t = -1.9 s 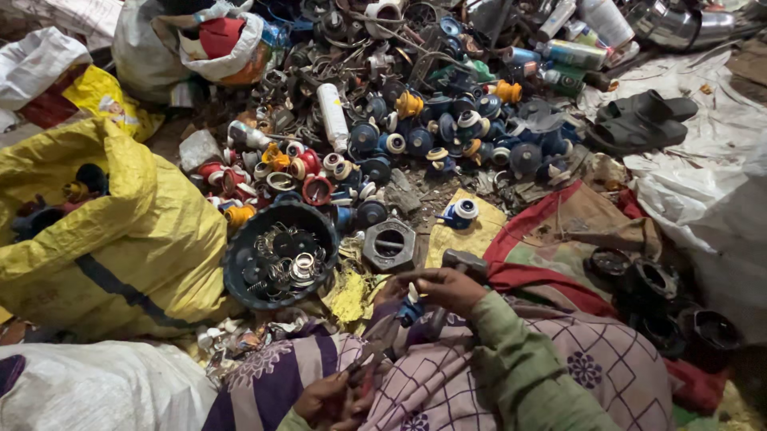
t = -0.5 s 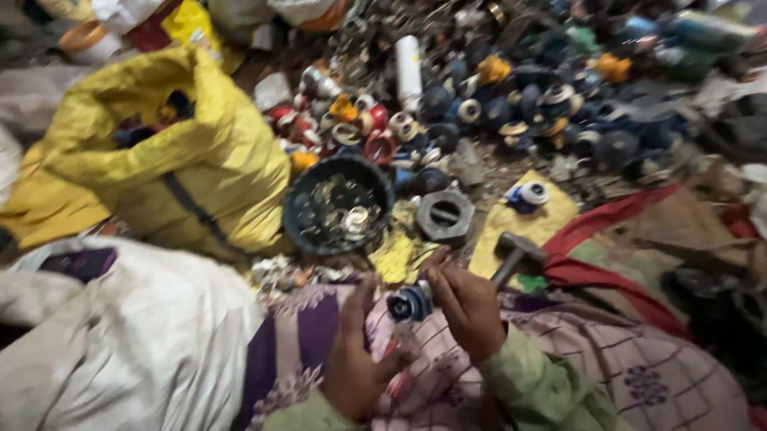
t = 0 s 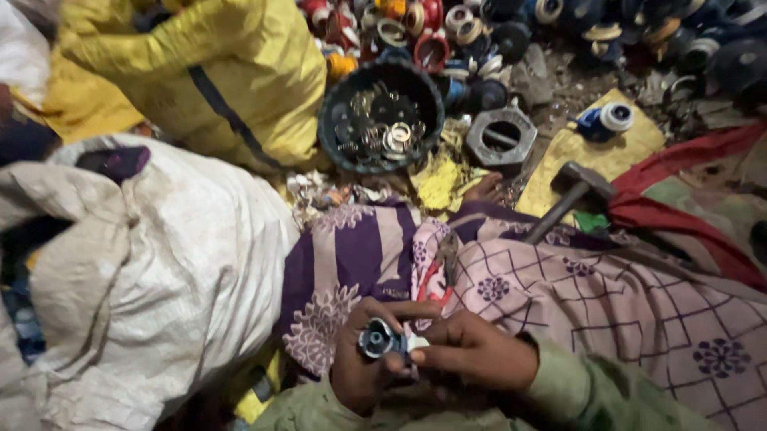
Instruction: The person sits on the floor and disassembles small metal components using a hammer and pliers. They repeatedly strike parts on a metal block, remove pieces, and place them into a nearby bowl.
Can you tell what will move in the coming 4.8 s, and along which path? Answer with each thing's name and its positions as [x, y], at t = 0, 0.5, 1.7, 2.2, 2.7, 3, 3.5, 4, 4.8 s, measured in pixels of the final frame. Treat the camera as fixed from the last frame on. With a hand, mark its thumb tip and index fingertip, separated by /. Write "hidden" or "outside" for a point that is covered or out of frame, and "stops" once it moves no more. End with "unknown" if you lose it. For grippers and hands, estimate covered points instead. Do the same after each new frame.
small blue and white plastic valve part: [383, 341] [405, 336] [416, 341] [418, 295] [482, 169] [489, 157] [486, 162] [484, 163] [480, 162]
left hand: [395, 364]/[395, 327] [410, 334]/[423, 330] [419, 310]/[431, 334] [425, 269]/[439, 282] [488, 140]/[501, 160] [496, 135]/[504, 150] [499, 142]/[505, 150] [496, 145]/[493, 155] [468, 131]/[486, 150]
right hand: [417, 354]/[408, 374] [443, 378]/[457, 378] [435, 352]/[455, 354] [434, 299]/[459, 304] [493, 165]/[501, 178] [511, 160]/[505, 179] [507, 162]/[509, 180] [525, 153]/[509, 164] [496, 179]/[495, 168]

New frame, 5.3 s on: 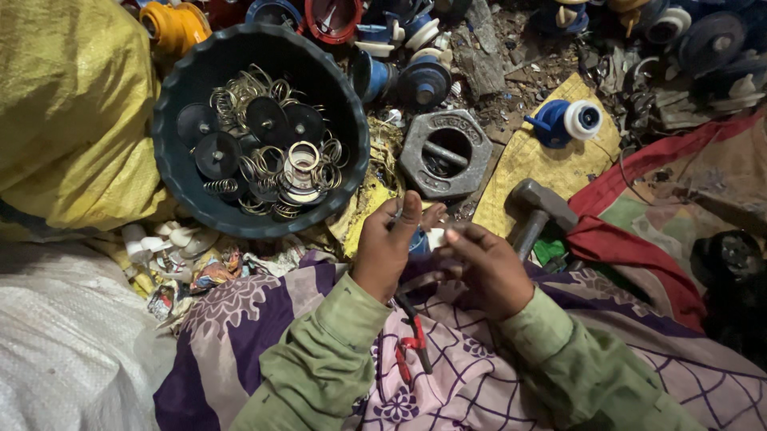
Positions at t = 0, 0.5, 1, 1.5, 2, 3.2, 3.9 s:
small blue and white plastic valve part: [421, 239] [424, 234] [426, 230] [414, 223] [418, 225] [422, 229] [413, 225]
left hand: [410, 197]/[431, 212] [404, 195]/[434, 210] [409, 202]/[438, 205] [394, 193]/[428, 199] [399, 194]/[432, 202] [401, 207]/[421, 206] [393, 202]/[408, 204]
right hand: [454, 233]/[443, 231] [446, 241]/[445, 225] [451, 236]/[446, 220] [474, 216]/[457, 211] [460, 228]/[433, 221] [451, 231]/[448, 222] [453, 239]/[444, 222]

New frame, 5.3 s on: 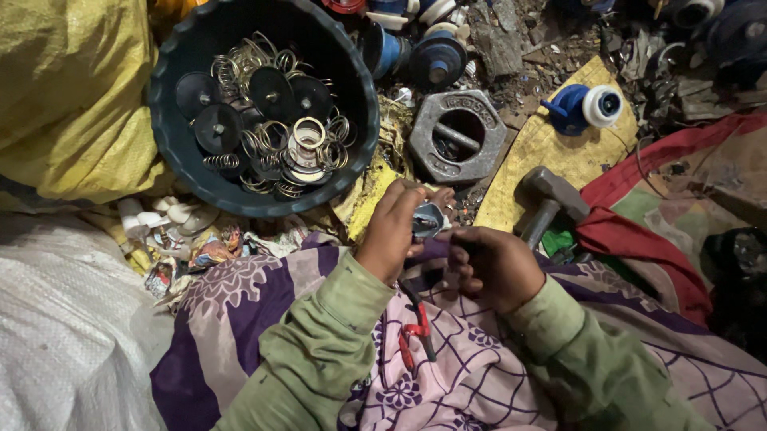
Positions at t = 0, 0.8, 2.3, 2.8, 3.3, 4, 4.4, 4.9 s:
small blue and white plastic valve part: [428, 220] [418, 213] [454, 245] [448, 237] [455, 205] [417, 178] [418, 176] [410, 184]
small steel hammer: [548, 208] [548, 208] [548, 208] [548, 208] [550, 212] [528, 212] [551, 212] [459, 187]
left hand: [415, 188]/[430, 193] [403, 185]/[421, 195] [462, 201]/[463, 218] [457, 200]/[461, 204] [466, 221]/[457, 202] [426, 188]/[422, 185] [421, 192]/[419, 190] [413, 199]/[411, 192]
right hand: [466, 232]/[447, 241] [453, 250]/[449, 232] [458, 240]/[481, 252] [462, 221]/[469, 246] [518, 185]/[502, 223] [516, 220]/[514, 226] [533, 209]/[527, 216] [472, 232]/[478, 176]

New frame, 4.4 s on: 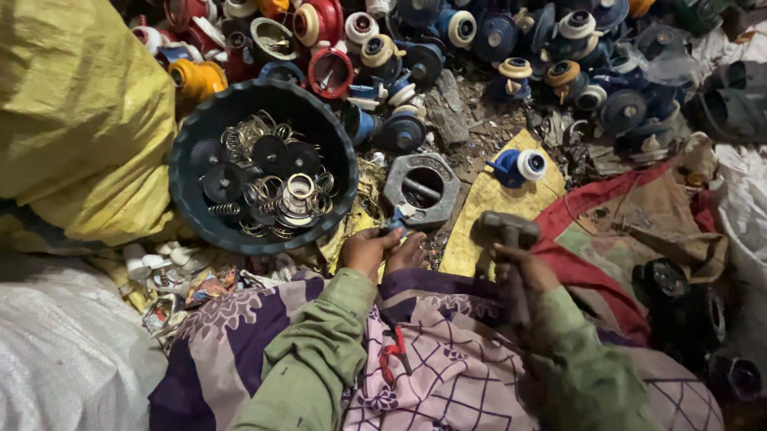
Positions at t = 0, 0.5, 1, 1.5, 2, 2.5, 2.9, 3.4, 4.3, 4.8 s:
small steel hammer: [508, 248] [430, 225] [487, 200] [502, 236] [501, 239] [502, 237] [503, 227] [430, 218] [465, 201] [444, 210]
left hand: [400, 232]/[398, 231] [393, 240]/[391, 235] [395, 237]/[385, 223] [379, 237]/[373, 231] [419, 251]/[386, 237] [403, 232]/[386, 225] [388, 228]/[393, 228] [400, 232]/[401, 233] [394, 238]/[391, 248] [387, 238]/[382, 248]
right hand: [494, 246]/[490, 252] [443, 263]/[445, 216] [472, 247]/[500, 200] [493, 245]/[494, 241] [488, 245]/[488, 242] [488, 244]/[488, 242] [488, 249]/[494, 227] [449, 254]/[448, 214] [463, 244]/[477, 213] [453, 251]/[456, 213]

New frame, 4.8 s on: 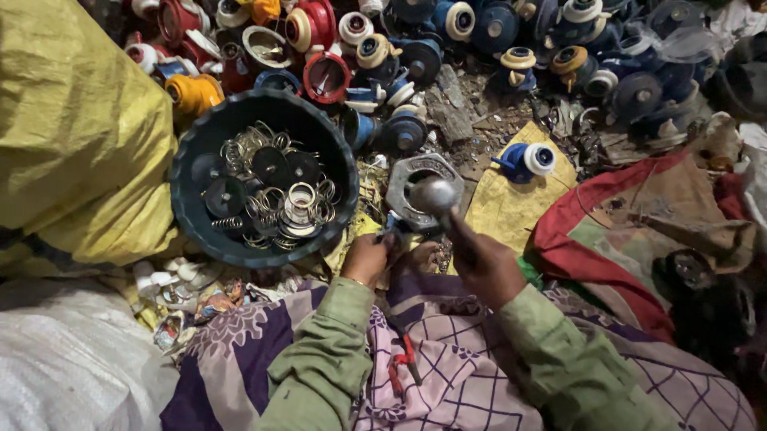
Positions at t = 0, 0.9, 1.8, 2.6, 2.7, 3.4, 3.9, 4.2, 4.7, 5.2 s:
red-handled pliers: [403, 357] [403, 357] [403, 357] [403, 357] [403, 357] [403, 357] [384, 368] [344, 358] [393, 346] [388, 308]
small steel hammer: [443, 210] [441, 223] [425, 219] [450, 209] [449, 206] [443, 203] [437, 205] [436, 203] [441, 206] [443, 209]
left hand: [390, 238]/[386, 247] [401, 239]/[380, 228] [397, 238]/[384, 223] [385, 230]/[376, 219] [382, 226]/[378, 222] [379, 265]/[366, 267] [403, 351]/[381, 348] [344, 353]/[348, 347] [364, 355]/[397, 310] [366, 308]/[391, 286]
right hand: [455, 250]/[455, 212] [453, 260]/[455, 226] [443, 254]/[434, 217] [459, 259]/[463, 210] [459, 258]/[461, 209] [456, 255]/[457, 206] [453, 259]/[454, 210] [452, 259]/[451, 209] [451, 259]/[456, 210] [453, 260]/[458, 210]

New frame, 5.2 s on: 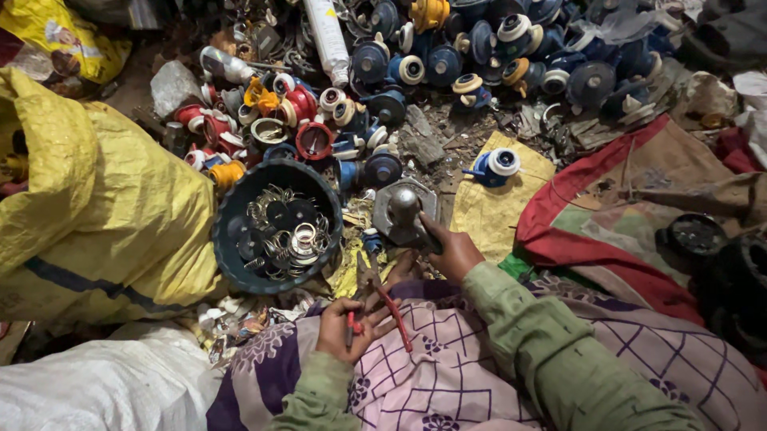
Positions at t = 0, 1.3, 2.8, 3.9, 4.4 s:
red-handled pliers: [373, 302] [366, 291] [365, 275] [368, 269] [376, 276]
small steel hammer: [409, 213] [409, 215] [407, 213] [384, 217] [378, 227]
left hand: [356, 304]/[378, 285] [359, 289]/[374, 291] [363, 282]/[375, 287] [374, 278]/[371, 278] [384, 278]/[383, 291]
right hand: [428, 255]/[421, 212] [433, 258]/[422, 214] [415, 249]/[419, 212] [397, 251]/[395, 214] [399, 256]/[392, 221]

